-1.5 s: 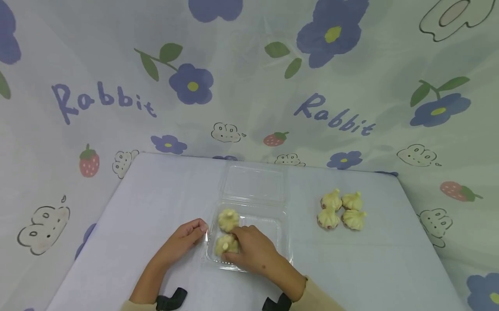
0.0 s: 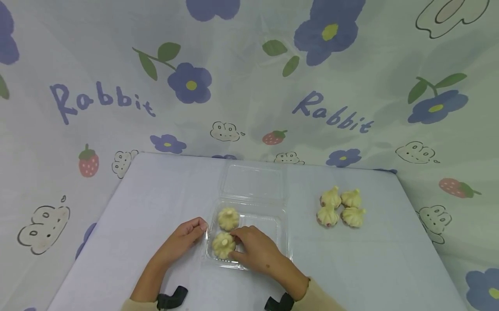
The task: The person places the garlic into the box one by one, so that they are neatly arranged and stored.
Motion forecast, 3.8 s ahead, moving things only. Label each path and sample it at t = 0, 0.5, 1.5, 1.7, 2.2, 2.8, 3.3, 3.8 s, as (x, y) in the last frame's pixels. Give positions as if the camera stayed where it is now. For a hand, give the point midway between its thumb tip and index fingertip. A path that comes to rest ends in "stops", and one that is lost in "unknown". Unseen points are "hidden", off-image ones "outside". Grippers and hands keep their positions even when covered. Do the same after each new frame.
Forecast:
right hand: (224, 250) (225, 250) (230, 249) (234, 249) (244, 249) (253, 251) (266, 250) (293, 243)

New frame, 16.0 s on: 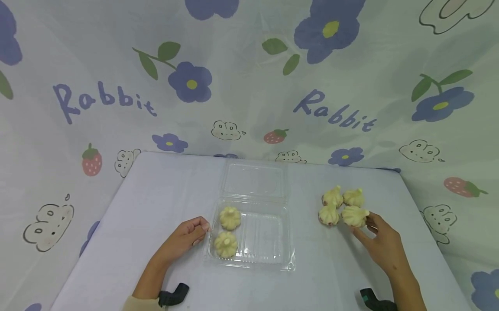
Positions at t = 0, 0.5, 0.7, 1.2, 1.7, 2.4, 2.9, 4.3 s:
white garlic bulb: (355, 216) (351, 216) (348, 216) (340, 216) (332, 216) (316, 217) (299, 218) (251, 227)
right hand: (357, 223) (353, 223) (350, 223) (341, 222) (332, 224) (317, 225) (299, 225) (251, 231)

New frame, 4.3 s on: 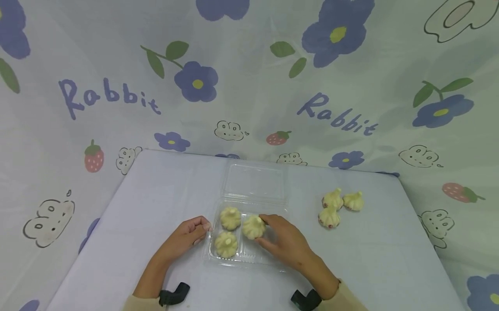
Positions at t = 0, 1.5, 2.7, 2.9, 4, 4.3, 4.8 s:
right hand: (253, 231) (251, 228) (252, 226) (252, 227) (254, 225) (256, 224) (261, 220)

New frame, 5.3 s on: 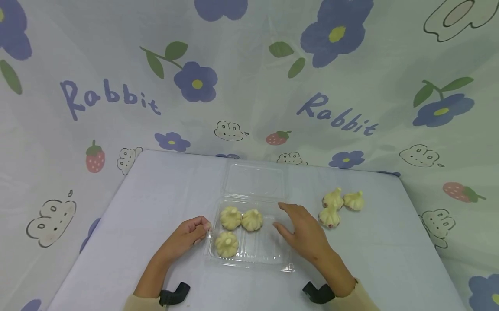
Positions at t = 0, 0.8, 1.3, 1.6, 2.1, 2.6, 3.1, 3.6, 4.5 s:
right hand: (272, 217) (301, 219) (319, 218) (329, 217) (338, 216) (337, 217) (334, 219) stops

